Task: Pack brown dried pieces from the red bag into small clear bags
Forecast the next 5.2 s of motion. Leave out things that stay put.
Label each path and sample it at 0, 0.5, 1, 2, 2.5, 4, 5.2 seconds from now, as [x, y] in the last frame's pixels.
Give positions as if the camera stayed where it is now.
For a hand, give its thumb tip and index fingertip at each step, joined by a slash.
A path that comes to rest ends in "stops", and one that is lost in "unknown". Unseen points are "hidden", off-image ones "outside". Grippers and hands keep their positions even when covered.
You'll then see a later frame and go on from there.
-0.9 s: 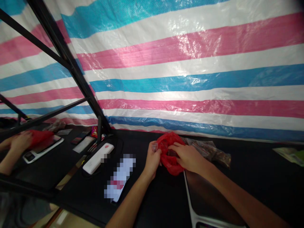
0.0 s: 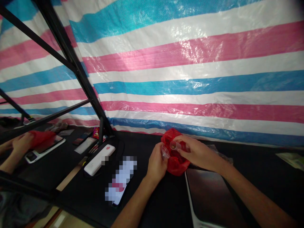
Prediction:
small clear zip bag: [164, 153] [166, 154] [156, 149] [158, 150] stops
small clear scoop cup: [176, 146] [177, 148] [179, 149] [177, 151] [176, 152] [173, 153] [175, 155]
left hand: [165, 157]/[167, 145] [174, 154]/[172, 148] [163, 146]/[157, 143] [165, 158]/[166, 149] [164, 157]/[162, 153] [166, 153]/[165, 150] [166, 156]/[162, 150]
right hand: [180, 148]/[173, 143] [176, 152]/[163, 148] [186, 152]/[176, 147] [179, 153]/[174, 150] [178, 154]/[173, 150] [174, 155]/[169, 150] [178, 159]/[173, 155]

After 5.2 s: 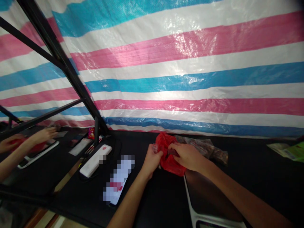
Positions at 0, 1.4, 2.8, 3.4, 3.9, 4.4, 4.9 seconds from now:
red plastic bag: [170, 154] [170, 154] [170, 152] [171, 151] [171, 152] [171, 148] [172, 148]
left hand: [163, 153]/[159, 147] [165, 153]/[159, 153] [162, 160]/[161, 144] [160, 156]/[161, 148] [159, 155]/[161, 146] [155, 145]/[150, 145] [160, 155]/[156, 147]

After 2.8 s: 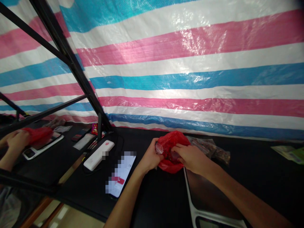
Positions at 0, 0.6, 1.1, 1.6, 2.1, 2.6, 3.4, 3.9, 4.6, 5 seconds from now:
red plastic bag: [172, 151] [173, 149] [173, 150] [173, 146] [174, 146] [175, 147] [176, 147] [172, 145] [178, 147] [179, 146]
small clear zip bag: [159, 148] [159, 149] [156, 146] [153, 145] [154, 146] [156, 147] [152, 145] stops
left hand: [164, 157]/[163, 142] [161, 154]/[163, 146] [161, 153]/[163, 144] [157, 143]/[152, 142] [162, 153]/[158, 145] [163, 154]/[161, 147] [163, 151]/[159, 145] [158, 145]/[155, 143] [164, 153]/[159, 147] [166, 154]/[163, 148]
right hand: [180, 157]/[174, 154] [176, 155]/[170, 152] [176, 157]/[169, 151] [176, 153]/[173, 148] [177, 154]/[174, 148] [176, 155]/[172, 149] [173, 158]/[170, 153] [177, 157]/[173, 153] [174, 158]/[171, 153] [175, 158]/[171, 153]

